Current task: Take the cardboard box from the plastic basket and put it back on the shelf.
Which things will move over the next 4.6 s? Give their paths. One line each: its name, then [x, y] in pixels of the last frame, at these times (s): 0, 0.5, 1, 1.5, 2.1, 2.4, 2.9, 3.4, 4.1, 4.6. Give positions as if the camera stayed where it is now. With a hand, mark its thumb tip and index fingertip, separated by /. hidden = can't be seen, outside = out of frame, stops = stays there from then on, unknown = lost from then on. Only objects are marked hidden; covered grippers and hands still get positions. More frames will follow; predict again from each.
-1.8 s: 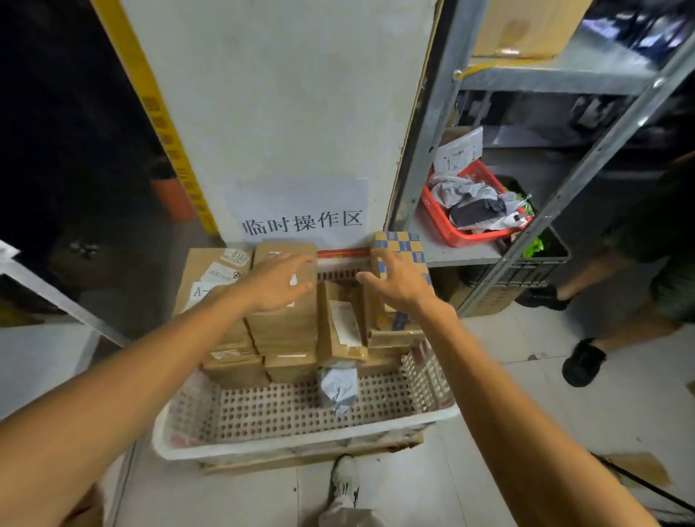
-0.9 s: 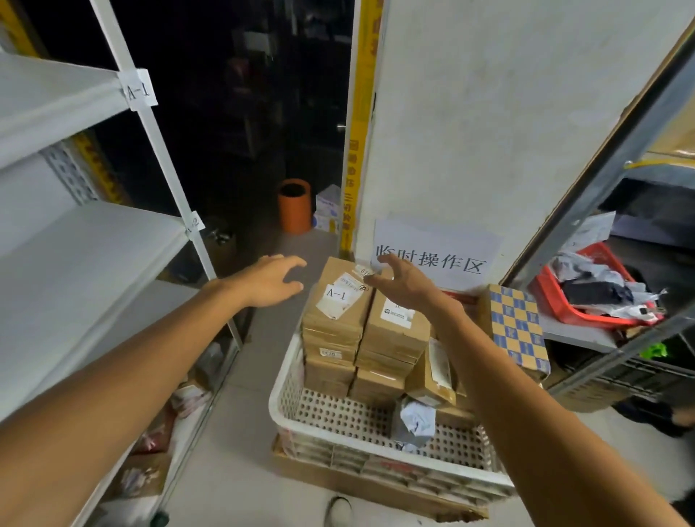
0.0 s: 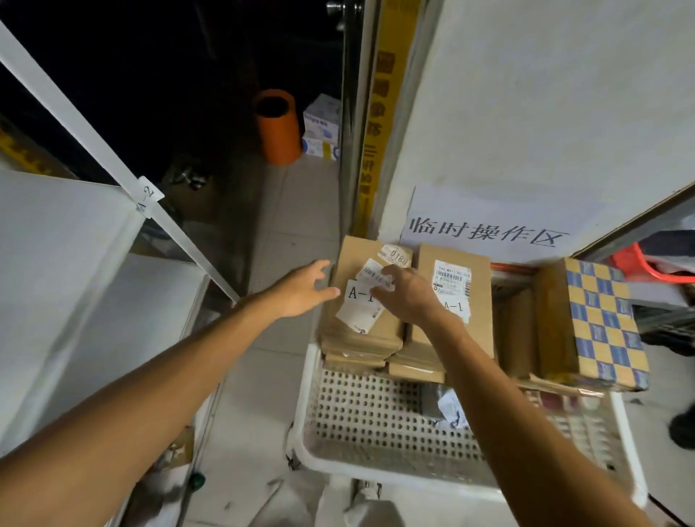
brown cardboard box with 0180 sticker: [366, 296] [365, 292] [344, 284] [316, 268] outside hidden hidden hidden hidden hidden
left hand: [340, 291]/[328, 260] [345, 313]/[328, 274] [318, 307]/[320, 286] [285, 297]/[281, 268] outside unknown
right hand: [372, 288]/[382, 270] [373, 307]/[383, 274] [355, 302]/[383, 264] [330, 300]/[354, 278] [109, 316]/[120, 210] unknown

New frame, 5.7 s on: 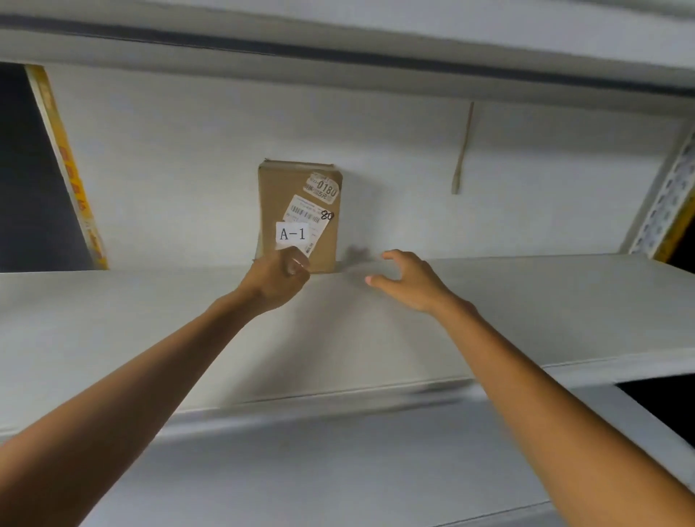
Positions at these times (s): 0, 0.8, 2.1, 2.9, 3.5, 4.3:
left hand: [301, 272]/[308, 266] outside unknown
right hand: [367, 276]/[380, 255] outside unknown

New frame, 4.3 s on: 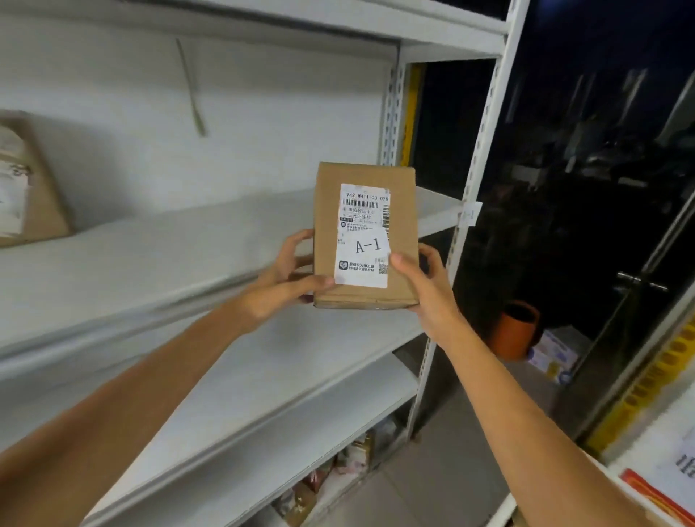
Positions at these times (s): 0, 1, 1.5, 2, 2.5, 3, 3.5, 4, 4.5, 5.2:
brown cardboard box with small tilted A-1 label: [366, 236] [142, 156] [106, 154] [101, 159] [86, 158] [98, 161] stops
left hand: [333, 283]/[324, 235] [136, 214]/[111, 174] [107, 213]/[64, 153] [89, 213]/[97, 189] [87, 223]/[100, 196] [277, 234]/[288, 210] [572, 353]/[591, 325] outside outside outside
right hand: [387, 258]/[402, 245] [177, 183]/[197, 157] [136, 184]/[152, 153] [125, 196]/[141, 156] [155, 197]/[159, 191] [321, 235]/[334, 215] [597, 363]/[623, 339] outside outside outside

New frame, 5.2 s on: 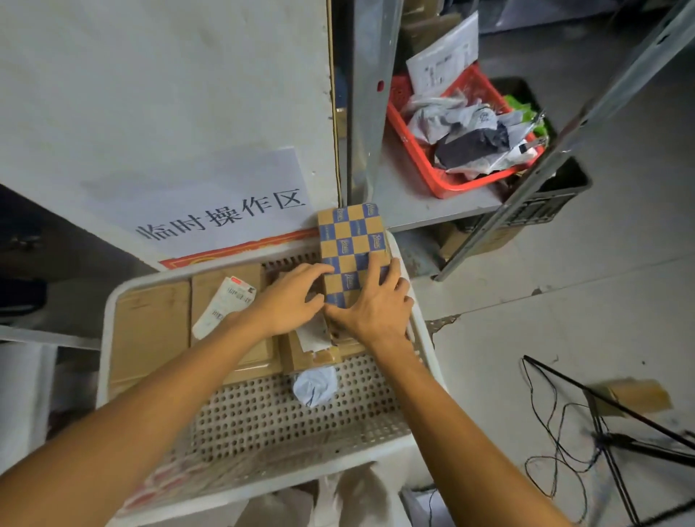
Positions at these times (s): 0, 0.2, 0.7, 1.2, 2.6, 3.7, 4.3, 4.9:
blue checkered cardboard box: [354, 255] [359, 260] [358, 280] [268, 330] outside hidden hidden hidden
left hand: [323, 294]/[333, 266] [315, 294]/[323, 266] [316, 301]/[323, 303] [220, 420]/[222, 353] outside unknown
right hand: [324, 303]/[376, 252] [330, 303]/[381, 251] [366, 304]/[390, 283] [307, 378]/[302, 362] outside unknown

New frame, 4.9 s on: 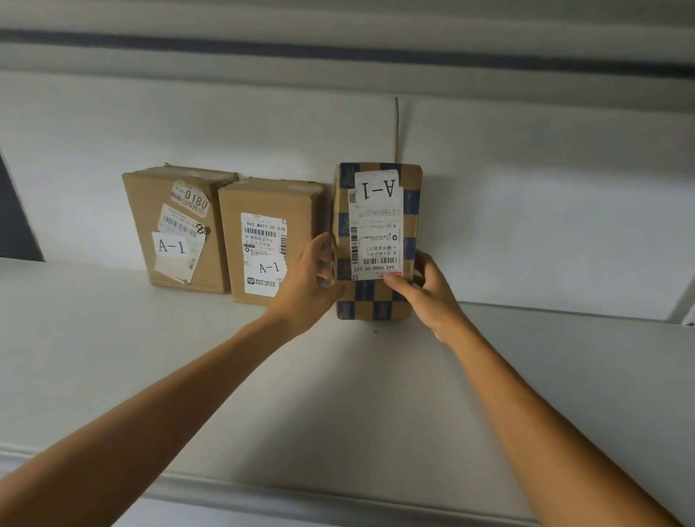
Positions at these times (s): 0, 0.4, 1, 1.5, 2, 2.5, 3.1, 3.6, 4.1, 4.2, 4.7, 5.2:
blue checkered cardboard box: [377, 241] [417, 233] [405, 249] [382, 274] [389, 254] [364, 244] [358, 242] [350, 245] stops
left hand: [349, 281]/[339, 239] [370, 299]/[362, 246] [366, 260]/[358, 216] [362, 247]/[353, 199] [336, 253]/[328, 221] [333, 291]/[344, 239] [331, 292]/[334, 234] [434, 380]/[453, 328] unknown
right hand: [381, 273]/[397, 250] [412, 274]/[424, 260] [428, 268]/[508, 234] [389, 291]/[416, 238] [410, 258]/[431, 239] [369, 249]/[389, 232] [363, 270]/[389, 240] [498, 421]/[549, 374] unknown

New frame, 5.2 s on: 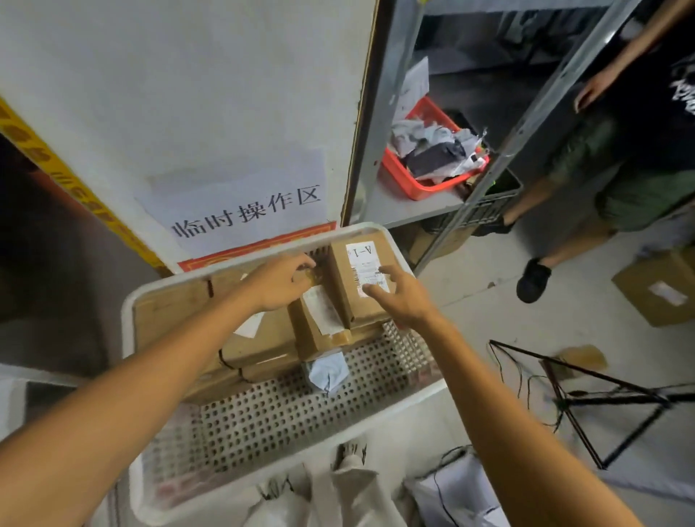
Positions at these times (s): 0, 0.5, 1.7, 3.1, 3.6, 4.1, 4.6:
brown cardboard box with large A-1 label: [366, 277] [367, 271] [235, 287] outside hidden hidden hidden
left hand: [311, 278]/[317, 261] [368, 296]/[344, 256] [206, 353]/[178, 305] outside unknown
right hand: [363, 286]/[380, 268] [378, 285]/[393, 263] [269, 289]/[285, 255] outside unknown

